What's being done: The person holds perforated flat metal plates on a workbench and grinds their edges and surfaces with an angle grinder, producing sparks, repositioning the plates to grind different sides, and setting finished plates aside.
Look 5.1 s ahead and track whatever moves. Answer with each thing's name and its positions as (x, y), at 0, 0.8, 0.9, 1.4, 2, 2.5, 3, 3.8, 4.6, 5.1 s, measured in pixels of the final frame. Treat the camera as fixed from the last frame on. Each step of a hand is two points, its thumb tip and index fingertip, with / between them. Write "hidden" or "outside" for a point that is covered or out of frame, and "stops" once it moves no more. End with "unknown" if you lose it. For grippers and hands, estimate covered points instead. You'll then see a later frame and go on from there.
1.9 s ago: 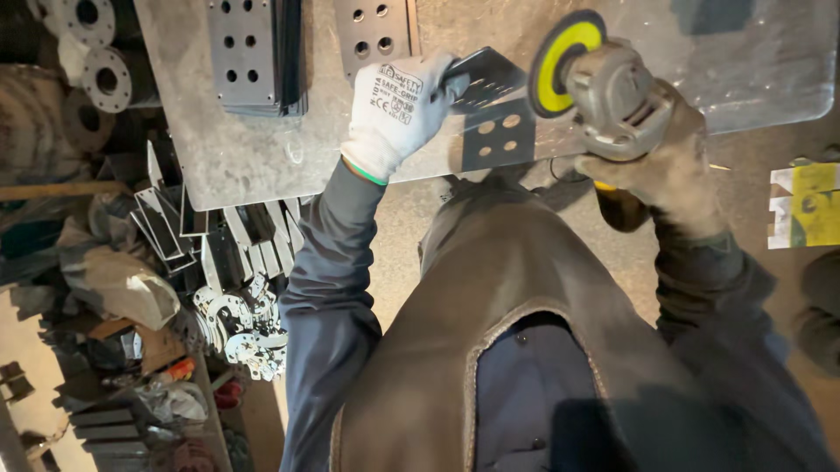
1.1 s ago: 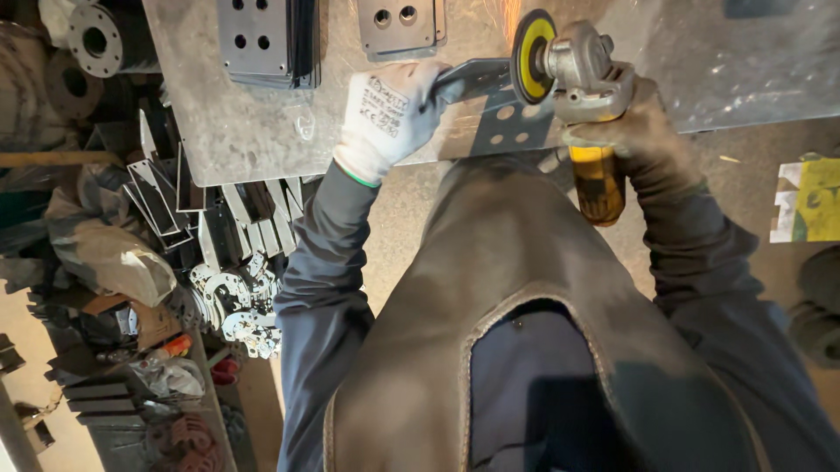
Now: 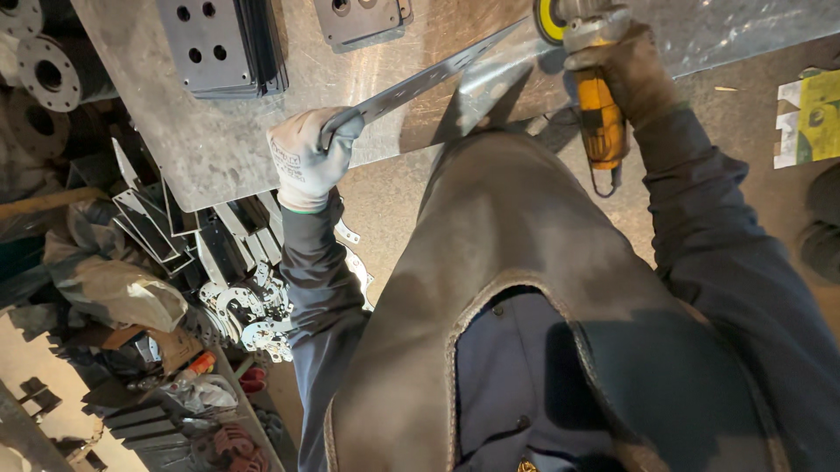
yellow angle grinder: (593, 59) (547, 88) (538, 94) (562, 76) (613, 55) (644, 48) (640, 68) (639, 119) (606, 117) (510, 121)
perforated metal plate: (433, 75) (479, 61) (491, 47) (490, 47) (483, 56) (483, 54) (445, 74) (409, 93) (383, 118) (417, 100)
left hand: (355, 121)/(349, 115) (424, 105)/(422, 83) (423, 108)/(423, 82) (426, 109)/(422, 88) (414, 116)/(408, 101) (402, 124)/(396, 107) (356, 129)/(351, 119) (494, 66)/(472, 53) (326, 157)/(331, 140) (376, 161)/(372, 135)
right hand: (570, 55)/(572, 38) (525, 152)/(534, 75) (517, 158)/(526, 79) (537, 140)/(549, 61) (584, 92)/(610, 47) (624, 64)/(629, 33) (627, 62)/(628, 46) (603, 140)/(626, 101) (580, 148)/(589, 114) (496, 187)/(507, 94)

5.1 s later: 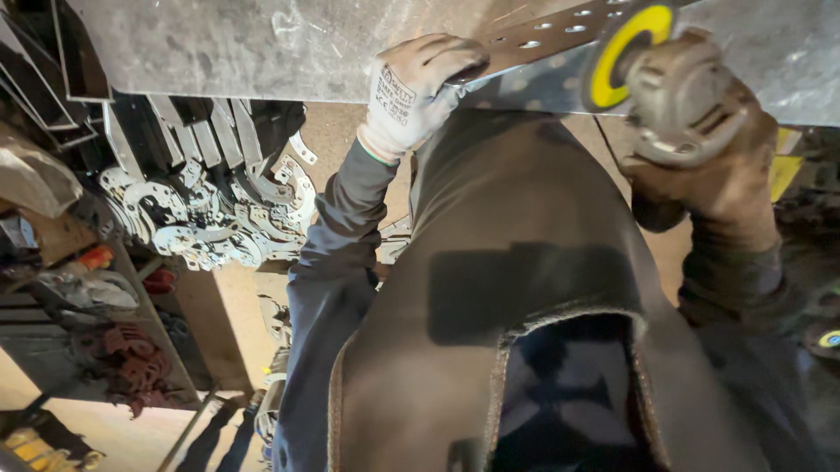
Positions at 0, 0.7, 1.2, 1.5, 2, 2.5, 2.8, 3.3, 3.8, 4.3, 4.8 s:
yellow angle grinder: (672, 102) (632, 119) (670, 104) (699, 99) (736, 90) (731, 91) (720, 103) (718, 139) (714, 150) (743, 125) (752, 125)
perforated metal plate: (551, 33) (584, 43) (547, 47) (555, 44) (569, 34) (551, 31) (496, 23) (501, 27) (509, 34) (539, 53) (621, 60)
left hand: (464, 91)/(474, 58) (478, 105)/(505, 67) (468, 106)/(494, 68) (458, 109)/(493, 63) (459, 103)/(495, 61) (430, 69)/(450, 48) (404, 60)/(406, 37) (535, 46)/(521, 25) (623, 30)/(619, 11) (627, 55)/(641, 40) (650, 71)/(679, 49)
right hand: (617, 170)/(681, 70) (598, 182)/(642, 86) (628, 162)/(690, 92) (650, 143)/(699, 98) (699, 112)/(741, 84) (722, 91)/(715, 94) (696, 118)/(708, 106) (676, 153)/(701, 120) (669, 165)/(698, 139) (690, 153)/(769, 107) (712, 148)/(737, 114)

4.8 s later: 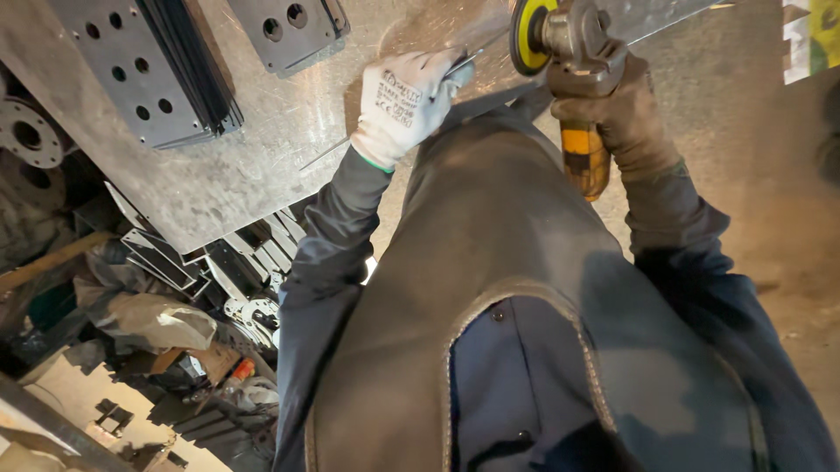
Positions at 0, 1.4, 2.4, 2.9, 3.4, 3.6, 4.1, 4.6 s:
yellow angle grinder: (580, 72) (595, 94) (634, 80) (651, 115) (621, 126) (628, 119) (633, 100) (629, 107)
perforated metal plate: (420, 92) (429, 101) (440, 128) (447, 104) (450, 93) (453, 93) (468, 90) (417, 85)
left hand: (453, 84)/(459, 58) (442, 115)/(447, 87) (427, 167)/(431, 136) (468, 135)/(487, 103) (489, 127)/(507, 98) (482, 128)/(505, 96) (475, 126)/(489, 98) (390, 105)/(374, 94)
right hand: (556, 110)/(562, 70) (574, 136)/(571, 93) (611, 122)/(619, 90) (612, 166)/(631, 96) (591, 172)/(596, 99) (602, 166)/(606, 97) (607, 136)/(612, 110) (605, 138)/(610, 103)

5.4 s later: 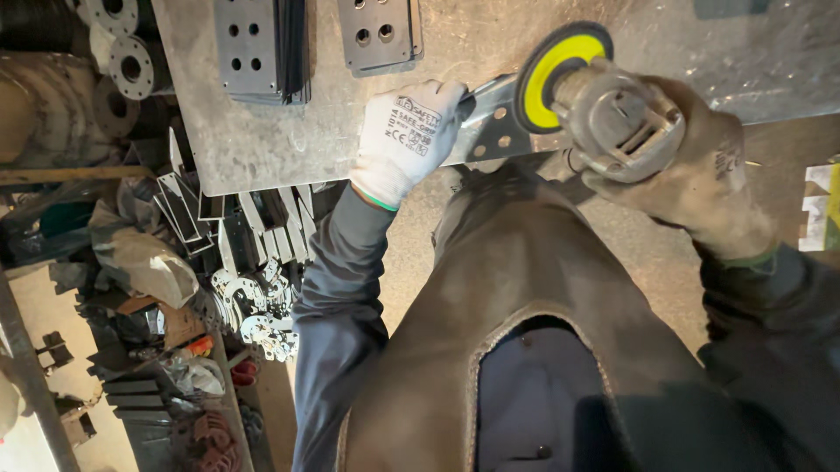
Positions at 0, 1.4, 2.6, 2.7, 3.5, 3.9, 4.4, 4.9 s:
yellow angle grinder: (617, 121) (562, 118) (486, 124) (510, 125) (554, 139) (569, 134) (550, 145) (550, 139)
perforated metal plate: (492, 98) (385, 169) (404, 165) (405, 164) (390, 103) (362, 8) (375, 3) (394, 45)
left hand: (455, 108)/(453, 103) (318, 208)/(320, 198) (350, 250)/(363, 239) (351, 245)/(366, 240) (325, 161)/(337, 148) (290, 47)/(302, 31) (315, 30)/(314, 23) (414, 132)/(424, 121)
right hand: (576, 170)/(618, 83) (559, 140)/(555, 114) (402, 163)/(396, 146) (439, 164)/(434, 147) (543, 161)/(547, 157) (545, 166)/(546, 148) (524, 168)/(526, 150) (538, 158)/(540, 137)

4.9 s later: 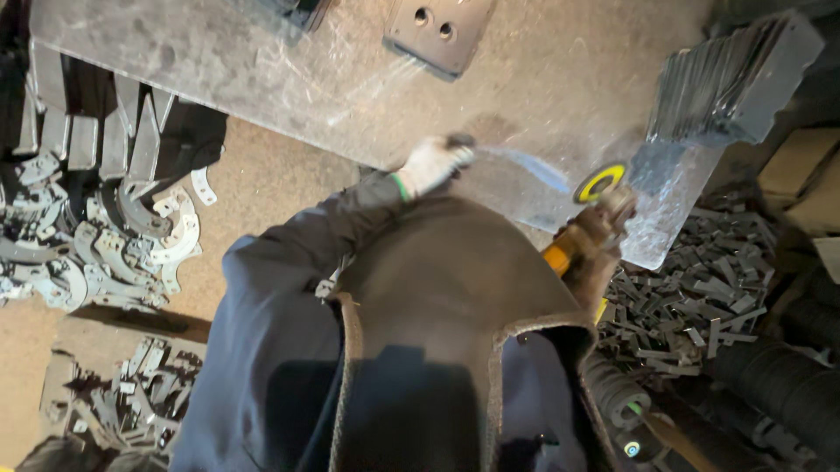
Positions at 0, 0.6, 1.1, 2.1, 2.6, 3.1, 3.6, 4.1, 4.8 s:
yellow angle grinder: (593, 223) (609, 173) (603, 182) (597, 175) (581, 148) (554, 165) (536, 178) (532, 183) (563, 238)
perforated metal plate: (282, 7) hidden hidden hidden hidden hidden outside outside (453, 129)
left hand: (479, 147)/(478, 136) (575, 257)/(585, 217) (577, 259)/(594, 223) (563, 241)/(569, 197) (546, 213)/(562, 172) unknown
right hand: (576, 232)/(582, 216) (588, 186)/(614, 157) (547, 223)/(579, 191) (554, 191)/(574, 161) (544, 166)/(620, 108) (516, 165)/(568, 147) (501, 183)/(533, 173) (497, 192)/(525, 177) (527, 238)/(552, 230)

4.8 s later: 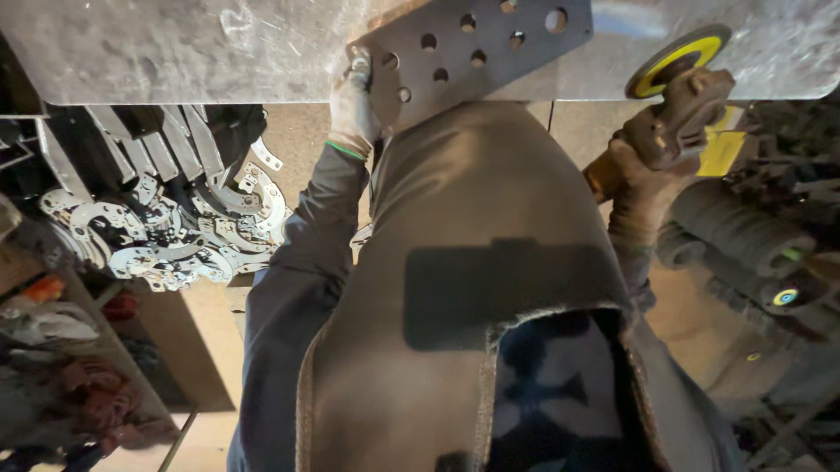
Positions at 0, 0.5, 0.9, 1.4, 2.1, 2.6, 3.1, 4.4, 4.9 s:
yellow angle grinder: (667, 125) (657, 128) (651, 124) (638, 112) (643, 105) (646, 104) (657, 115) (723, 128) (713, 135)
perforated metal plate: (472, 50) (458, 65) (451, 80) (475, 70) (530, 48) (501, 52) (566, 55) (628, 30) (627, 26)
left hand: (358, 35)/(379, 33) (359, 46)/(377, 31) (372, 63)/(378, 65) unknown
right hand: (613, 139)/(649, 116) (603, 142)/(632, 130) (603, 143)/(646, 118) (593, 145)/(640, 105) (600, 172)/(637, 63) (595, 178)/(687, 69) (607, 171)/(666, 84) (703, 133)/(726, 94) (680, 142)/(699, 117)

